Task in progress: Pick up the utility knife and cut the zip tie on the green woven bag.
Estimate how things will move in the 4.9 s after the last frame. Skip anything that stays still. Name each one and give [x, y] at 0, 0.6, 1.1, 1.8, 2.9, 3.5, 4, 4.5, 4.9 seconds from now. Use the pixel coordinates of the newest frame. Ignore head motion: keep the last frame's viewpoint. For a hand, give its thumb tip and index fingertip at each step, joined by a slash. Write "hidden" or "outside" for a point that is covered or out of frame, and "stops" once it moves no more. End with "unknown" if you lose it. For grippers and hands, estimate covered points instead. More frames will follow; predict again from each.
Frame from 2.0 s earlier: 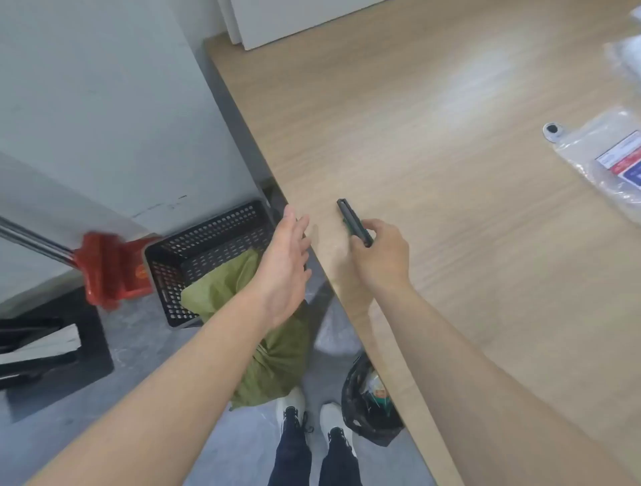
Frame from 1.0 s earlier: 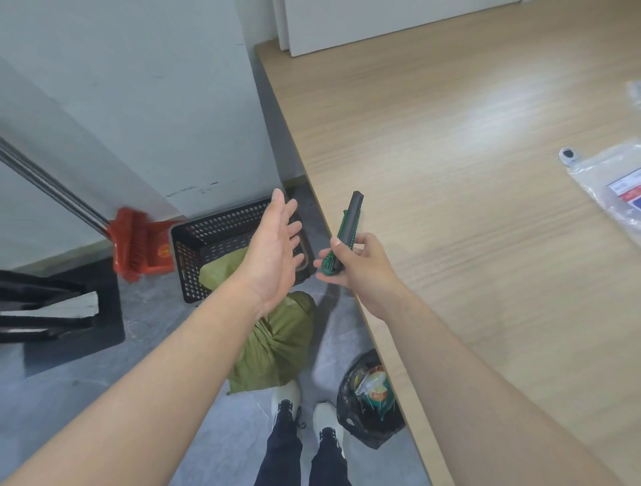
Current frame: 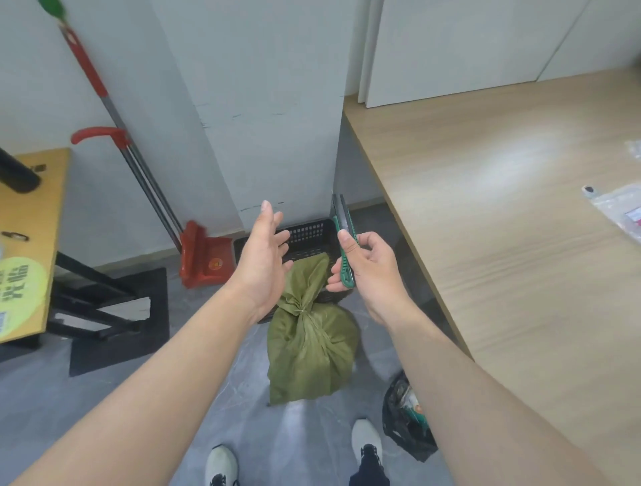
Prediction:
green and black utility knife: [345, 240] [305, 292] [318, 318] [320, 313] [324, 337] [325, 338] [325, 338] [319, 337] [319, 336]
white zip tie: [303, 310] [303, 310] [303, 310] [308, 315] [306, 322] stops
left hand: [268, 201]/[282, 209] [243, 263]/[258, 261] [276, 303]/[285, 298] [305, 316]/[306, 314] [301, 321]/[302, 323] stops
right hand: [341, 231]/[346, 247] [303, 288]/[305, 300] [316, 317]/[314, 316] [324, 314]/[317, 317] [320, 339]/[323, 331] [319, 341]/[323, 334] [320, 340]/[324, 333] [313, 340]/[323, 339] [315, 338]/[324, 338]

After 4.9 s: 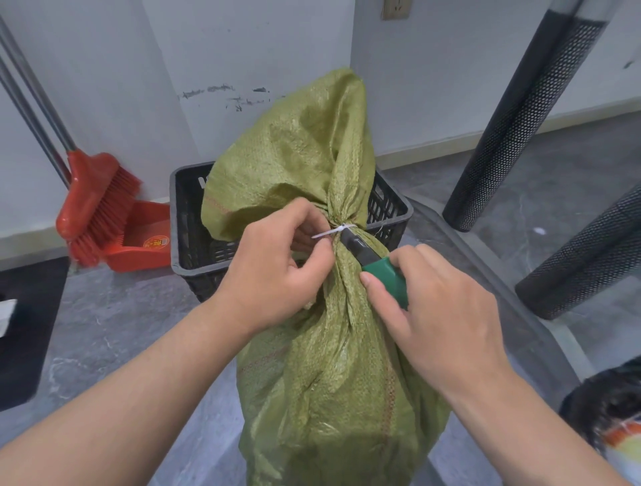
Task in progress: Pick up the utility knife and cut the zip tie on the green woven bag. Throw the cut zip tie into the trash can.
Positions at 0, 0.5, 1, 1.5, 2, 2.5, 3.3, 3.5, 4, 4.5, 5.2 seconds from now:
green and black utility knife: [380, 271] [383, 269] [379, 263] [375, 262] [364, 268] [385, 256] [388, 249] [399, 246] [464, 249] [516, 290] [468, 364]
green woven bag: [330, 331] [333, 324] [326, 333] [334, 356] [326, 362] [328, 361] [342, 328] stops
white zip tie: [339, 229] [341, 225] [341, 225] [341, 225] [341, 225] [341, 225] [311, 220] [271, 186] [410, 190] [501, 275] [488, 317]
left hand: [325, 237]/[325, 233] [335, 246]/[344, 204] [355, 264]/[337, 225] [327, 261]/[326, 263] [314, 273]/[316, 278] [329, 277]/[337, 249] [312, 213]/[313, 210] [270, 168]/[270, 170] [406, 213]/[404, 203] [502, 286]/[511, 286] [509, 315]/[505, 325]
right hand: [366, 275]/[394, 280] [371, 274]/[390, 274] [366, 271]/[385, 276] [365, 265]/[392, 277] [350, 269]/[379, 280] [376, 245]/[391, 274] [366, 250]/[375, 263] [386, 254]/[385, 255] [448, 232]/[443, 226] [496, 296]/[493, 281] [461, 370]/[464, 359]

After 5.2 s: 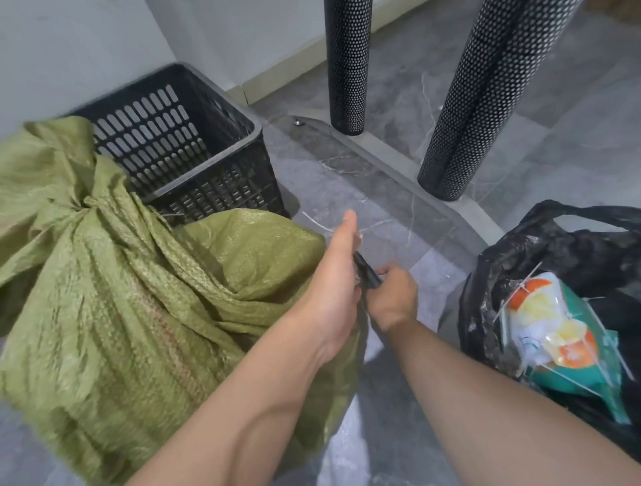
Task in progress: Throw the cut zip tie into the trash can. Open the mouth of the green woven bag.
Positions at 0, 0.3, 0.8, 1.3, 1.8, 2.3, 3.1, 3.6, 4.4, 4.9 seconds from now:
green and black utility knife: [373, 279] [370, 298] [366, 302] [366, 305] stops
green woven bag: [150, 306] [150, 306] [150, 306] [150, 306] [150, 306] [150, 306] [150, 306] [142, 289] outside outside
white zip tie: [329, 228] [330, 231] [355, 242] [368, 253] [506, 218] outside hidden hidden hidden hidden
left hand: [357, 216]/[371, 228] [348, 218]/[364, 235] [345, 224]/[362, 241] [347, 249]/[367, 258] [456, 295]/[449, 286] [518, 280]/[548, 272] [29, 317]/[78, 302] [64, 364]/[64, 329] unknown
right hand: [372, 286]/[374, 274] [379, 307]/[375, 298] [372, 311]/[369, 304] [366, 236]/[331, 264] [451, 242]/[409, 256] outside [326, 311]/[329, 267] [151, 408]/[216, 286] unknown

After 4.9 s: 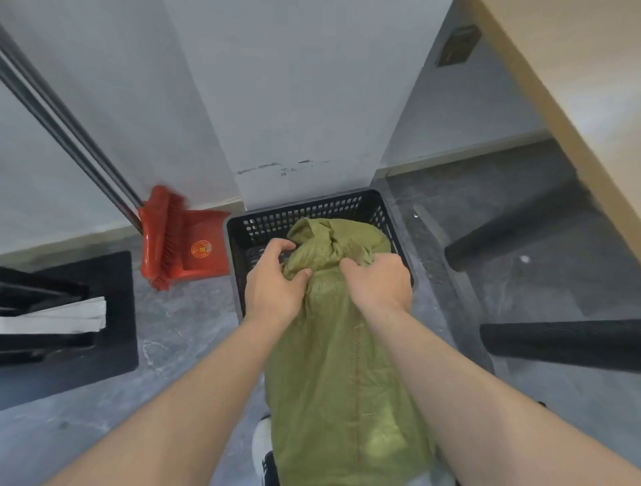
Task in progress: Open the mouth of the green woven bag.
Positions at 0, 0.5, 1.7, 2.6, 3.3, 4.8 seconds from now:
green woven bag: [340, 356] [331, 330] [334, 244] [322, 259] [321, 249] [342, 210]
left hand: [311, 269]/[298, 249] [316, 251]/[301, 222] [324, 226]/[294, 216] [287, 234]/[280, 221] [281, 207]/[287, 211] [245, 151]/[273, 160]
right hand: [347, 259]/[358, 277] [325, 228]/[333, 234] [366, 184]/[366, 211] [381, 307]/[392, 308] [398, 266]/[400, 266] [442, 136]/[435, 127]

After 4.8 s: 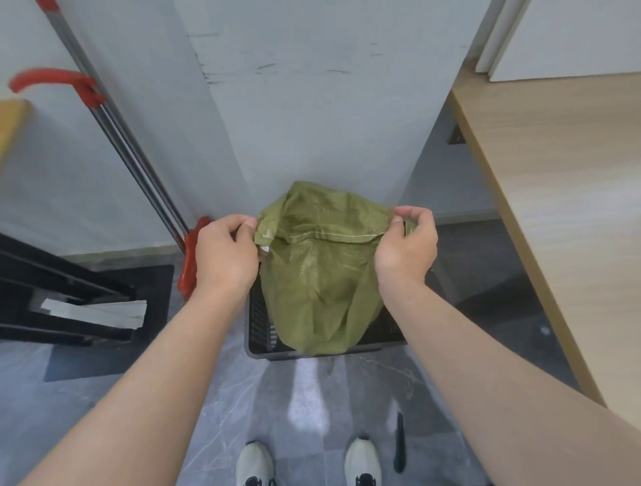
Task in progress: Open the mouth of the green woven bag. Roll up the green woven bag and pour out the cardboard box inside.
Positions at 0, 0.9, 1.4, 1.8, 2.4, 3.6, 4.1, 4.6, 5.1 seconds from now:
green woven bag: [320, 269] [336, 263] [334, 251] [345, 216] [372, 107] hidden hidden hidden hidden
left hand: [249, 223]/[267, 230] [237, 169]/[256, 178] [231, 111]/[256, 116] [196, 36]/[229, 58] outside unknown
right hand: [404, 223]/[398, 215] [426, 196]/[416, 181] [424, 150]/[415, 134] [478, 70]/[467, 47] outside unknown

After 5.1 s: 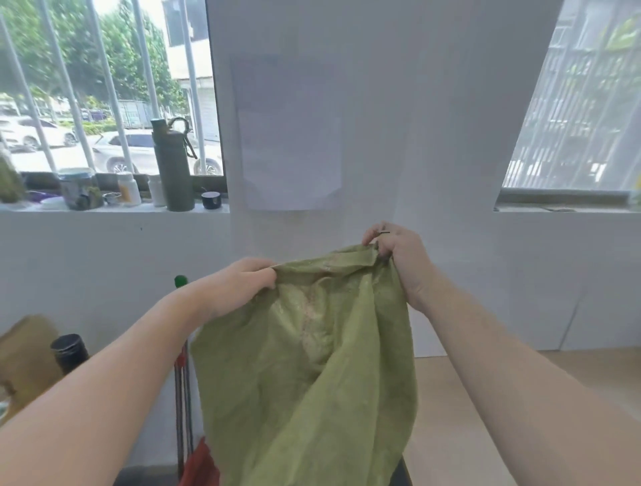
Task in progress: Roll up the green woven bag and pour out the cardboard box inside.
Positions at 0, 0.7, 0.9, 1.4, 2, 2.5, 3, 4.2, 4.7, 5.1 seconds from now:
green woven bag: [311, 376] [267, 363] [264, 372] [282, 382] [292, 377] [295, 375] [308, 386] [311, 379] [297, 371] [306, 356]
left hand: [276, 281]/[294, 291] [294, 235]/[302, 256] [309, 260]/[285, 264] [263, 304]/[279, 270] [277, 275]/[287, 286] [301, 309]/[299, 264] [295, 295]/[301, 281] [269, 312]/[287, 271] [280, 295]/[287, 271] [296, 282]/[311, 289]
right hand: [379, 256]/[366, 247] [297, 311]/[293, 236] [310, 294]/[298, 263] [311, 285]/[309, 285] [314, 318]/[322, 239] [324, 278]/[320, 269] [314, 300]/[315, 275] [327, 298]/[338, 300] [311, 312]/[330, 247] [368, 273]/[350, 262]

